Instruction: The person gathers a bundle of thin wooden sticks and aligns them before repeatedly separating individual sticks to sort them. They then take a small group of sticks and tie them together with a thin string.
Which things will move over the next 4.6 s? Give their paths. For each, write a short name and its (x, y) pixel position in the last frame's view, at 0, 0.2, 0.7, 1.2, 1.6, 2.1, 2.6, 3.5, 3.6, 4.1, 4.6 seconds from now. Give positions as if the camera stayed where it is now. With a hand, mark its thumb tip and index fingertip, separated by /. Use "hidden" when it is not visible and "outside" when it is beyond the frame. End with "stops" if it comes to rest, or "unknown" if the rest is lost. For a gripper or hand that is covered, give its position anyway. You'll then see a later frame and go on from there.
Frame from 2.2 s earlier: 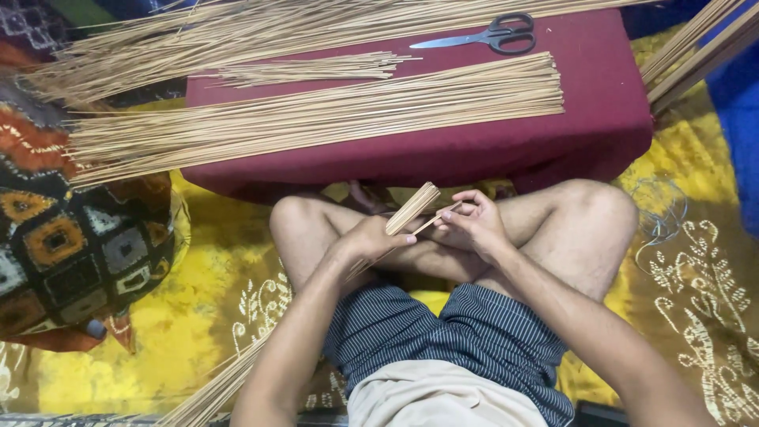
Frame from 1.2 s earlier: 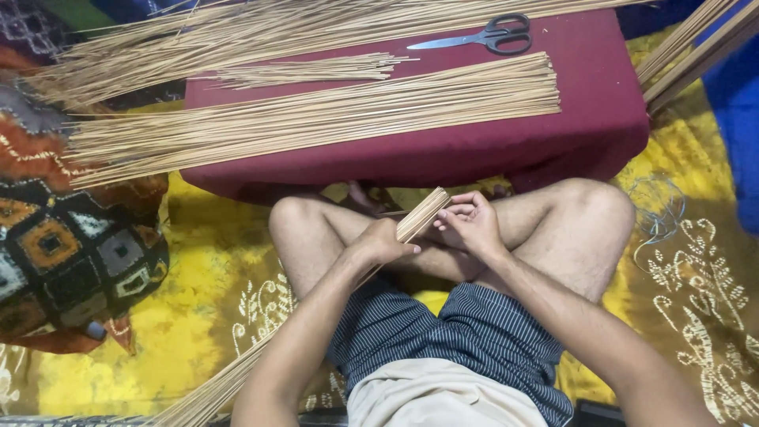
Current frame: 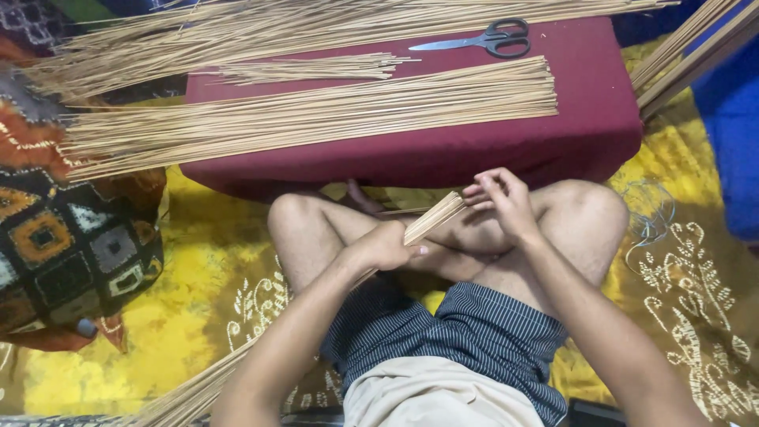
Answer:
bundle of long thin wooden sticks: (243, 358) (241, 326) (227, 301) (226, 300) (223, 296) (223, 301) (221, 293) (223, 289) (224, 284) (230, 316) (223, 301)
left hand: (427, 257)/(407, 250) (433, 262)/(412, 250) (408, 272)/(396, 257) (402, 262)/(398, 250) (405, 255)/(397, 235) (403, 247)/(397, 246) (401, 253)/(397, 246) (414, 260)/(404, 247) (416, 261)/(403, 248) (410, 263)/(400, 266) (415, 266)/(404, 252)
right hand: (485, 176)/(477, 176) (537, 139)/(494, 154) (518, 158)/(463, 175) (440, 273)/(439, 229) (442, 240)/(450, 224) (448, 225)/(451, 211) (440, 248)/(453, 236) (446, 249)/(455, 242) (442, 249)/(455, 237) (441, 239)/(445, 223) (442, 249)/(455, 235)

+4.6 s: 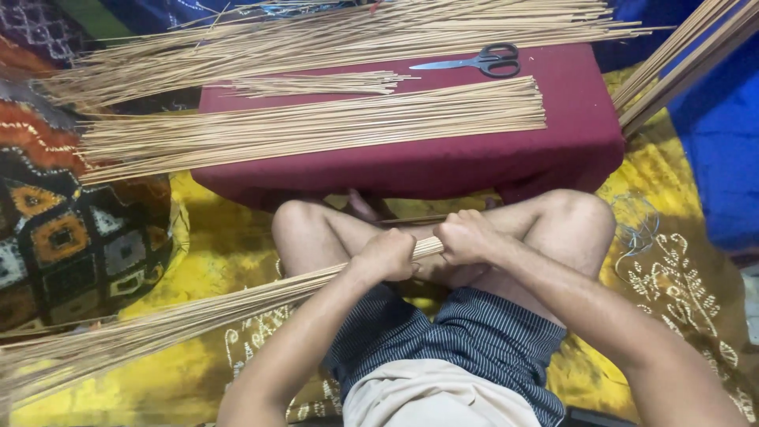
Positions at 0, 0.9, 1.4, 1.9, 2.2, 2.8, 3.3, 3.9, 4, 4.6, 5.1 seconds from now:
bundle of long thin wooden sticks: (225, 306) (232, 321) (229, 319) (235, 320) (234, 311) (227, 298) (228, 292) (232, 320) (233, 317) (233, 306) (233, 303)
left hand: (415, 271)/(403, 258) (414, 270)/(403, 262) (409, 271)/(402, 263) (400, 274)/(392, 267) (399, 275)/(396, 269) (401, 269)/(398, 265) (399, 268)/(396, 263) (410, 277)/(398, 282) (400, 276)/(391, 284) (398, 274)/(398, 268) (406, 272)/(403, 269)
right hand: (439, 255)/(451, 242) (442, 255)/(451, 241) (433, 262)/(436, 235) (499, 163)/(451, 184) (434, 212)/(429, 222) (442, 278)/(448, 266) (441, 270)/(446, 261) (439, 250)/(439, 239) (435, 266)/(437, 244) (441, 207)/(420, 232) (435, 210)/(427, 227)

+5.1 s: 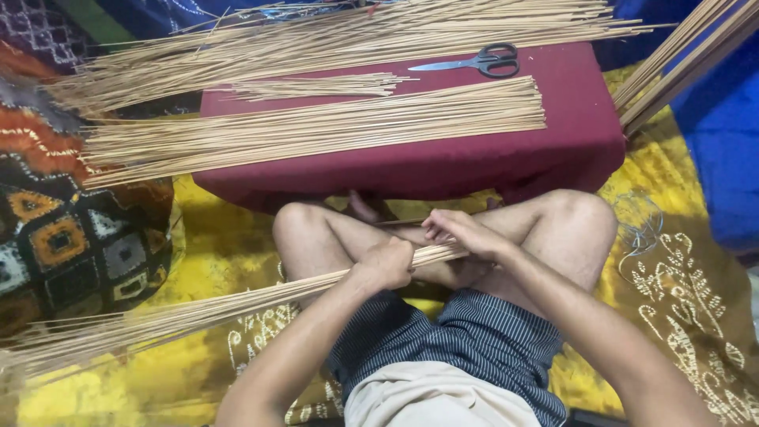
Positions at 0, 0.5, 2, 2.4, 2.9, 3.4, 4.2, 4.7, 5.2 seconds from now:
bundle of long thin wooden sticks: (231, 306) (230, 289) (220, 320) (222, 320) (225, 321) (222, 323) (214, 328) (212, 345) (212, 361)
single thin wooden stick: hidden hidden hidden hidden hidden (318, 162) (327, 208) (337, 323) (386, 280)
left hand: (404, 274)/(401, 271) (404, 273)/(399, 268) (387, 263)/(376, 257) (383, 265)/(379, 258) (383, 265)/(380, 259) (384, 265)/(380, 258) (383, 272)/(376, 265) (386, 268)/(369, 265) (377, 287)/(364, 287)
right hand: (432, 212)/(424, 229) (447, 279)/(456, 270) (470, 155)/(469, 148) (465, 135)/(464, 126) (461, 126)/(464, 126) (460, 131)/(465, 130) (462, 193)/(461, 192) (435, 268)/(431, 268) (461, 258)/(455, 257)

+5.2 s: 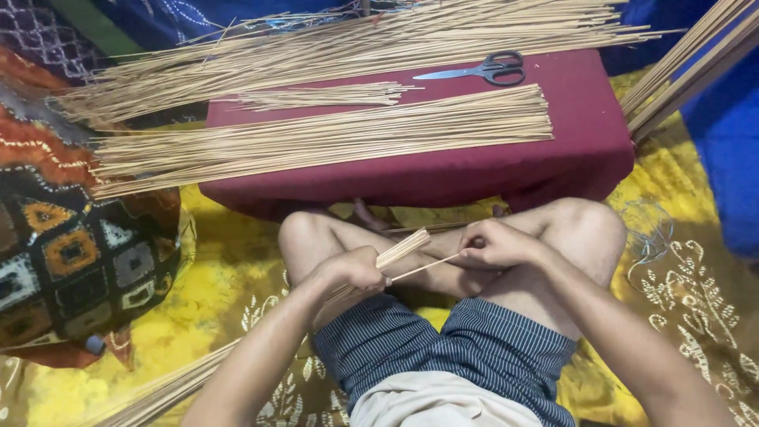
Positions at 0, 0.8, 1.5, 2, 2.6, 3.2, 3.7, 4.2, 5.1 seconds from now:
bundle of long thin wooden sticks: (219, 358) (235, 377) (236, 378) (233, 380) (233, 320) (234, 330) (231, 324) (234, 320) (236, 314)
single thin wooden stick: (391, 280) (349, 316) hidden hidden hidden hidden hidden hidden hidden
left hand: (382, 287)/(370, 287) (414, 265)/(399, 272) (418, 274)/(396, 275) (416, 268)/(400, 270) (425, 281)/(414, 267) (414, 278)/(408, 279) (427, 280)/(412, 266) (418, 289)/(405, 280) (413, 286)/(405, 286)
right hand: (466, 258)/(461, 257) (439, 238)/(450, 226) (433, 235)/(442, 224) (434, 236)/(443, 225) (445, 267)/(453, 258) (442, 258)/(447, 241) (447, 264)/(456, 251) (445, 276)/(447, 257) (448, 276)/(456, 256)

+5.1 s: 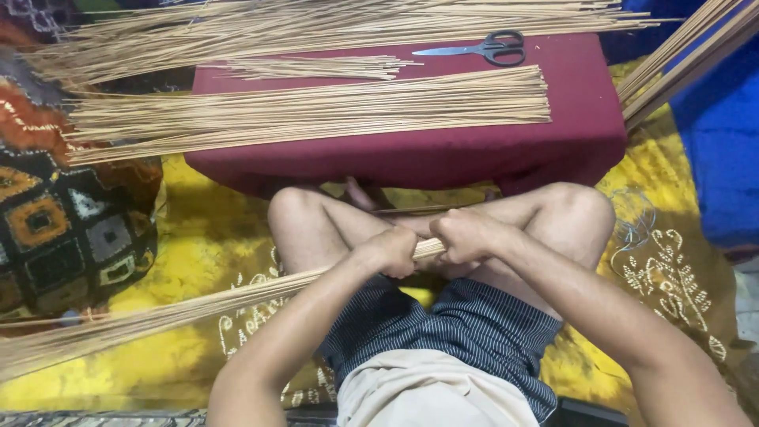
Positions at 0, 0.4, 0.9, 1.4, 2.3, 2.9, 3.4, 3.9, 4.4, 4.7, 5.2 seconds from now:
bundle of long thin wooden sticks: (225, 300) (230, 296) (233, 278) (234, 291) (234, 305) (233, 286) (234, 294) (238, 297) (239, 294) (214, 311) (216, 310)
left hand: (407, 272)/(398, 272) (427, 265)/(410, 259) (407, 259)/(404, 257) (416, 261)/(401, 265) (415, 266)/(400, 248) (401, 244)/(401, 242) (411, 247)/(403, 240) (396, 256)/(393, 254) (395, 256)/(392, 255) (362, 242)/(357, 236) (368, 247)/(361, 236)
right hand: (442, 262)/(450, 243) (443, 245)/(452, 234) (445, 261)/(448, 239) (442, 234)/(447, 226) (446, 227)/(451, 221) (446, 259)/(455, 241) (445, 228)/(447, 221) (518, 143)/(465, 161) (447, 182)/(420, 199) (450, 175)/(451, 165) (463, 130)/(465, 127)

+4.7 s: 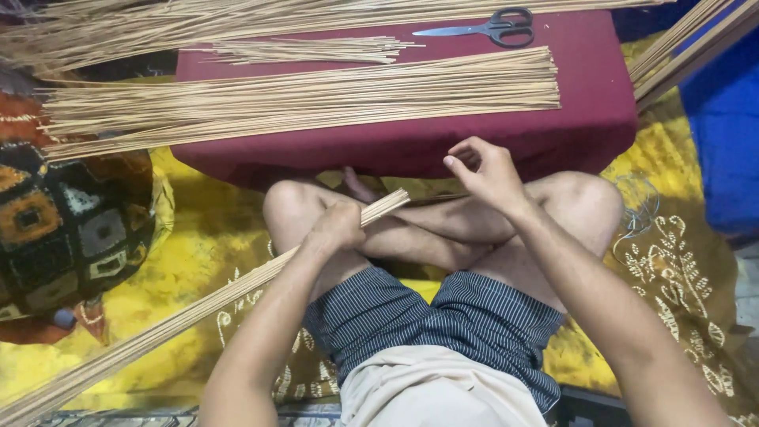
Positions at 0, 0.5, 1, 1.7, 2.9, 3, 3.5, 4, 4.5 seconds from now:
bundle of long thin wooden sticks: (204, 307) (206, 305) (209, 304) (202, 306) (195, 323) (199, 323) (258, 332) (263, 331) (263, 336)
single thin wooden stick: hidden hidden (320, 125) (337, 146) (342, 275) (330, 294) (325, 316) (326, 330) (324, 315)
left hand: (356, 234)/(351, 227) (363, 239)/(356, 227) (362, 235)/(357, 227) (364, 239)/(354, 225) (371, 257)/(362, 258) (382, 260)/(373, 266) (407, 229)/(394, 239) (414, 235)/(395, 242) (414, 244)/(393, 243)
right hand: (448, 165)/(450, 155) (463, 118)/(465, 115) (460, 110)/(469, 114) (469, 129)/(466, 124) (462, 186)/(462, 178) (458, 192)/(462, 176) (438, 200)/(447, 187) (432, 202)/(444, 192) (432, 203)/(443, 192)

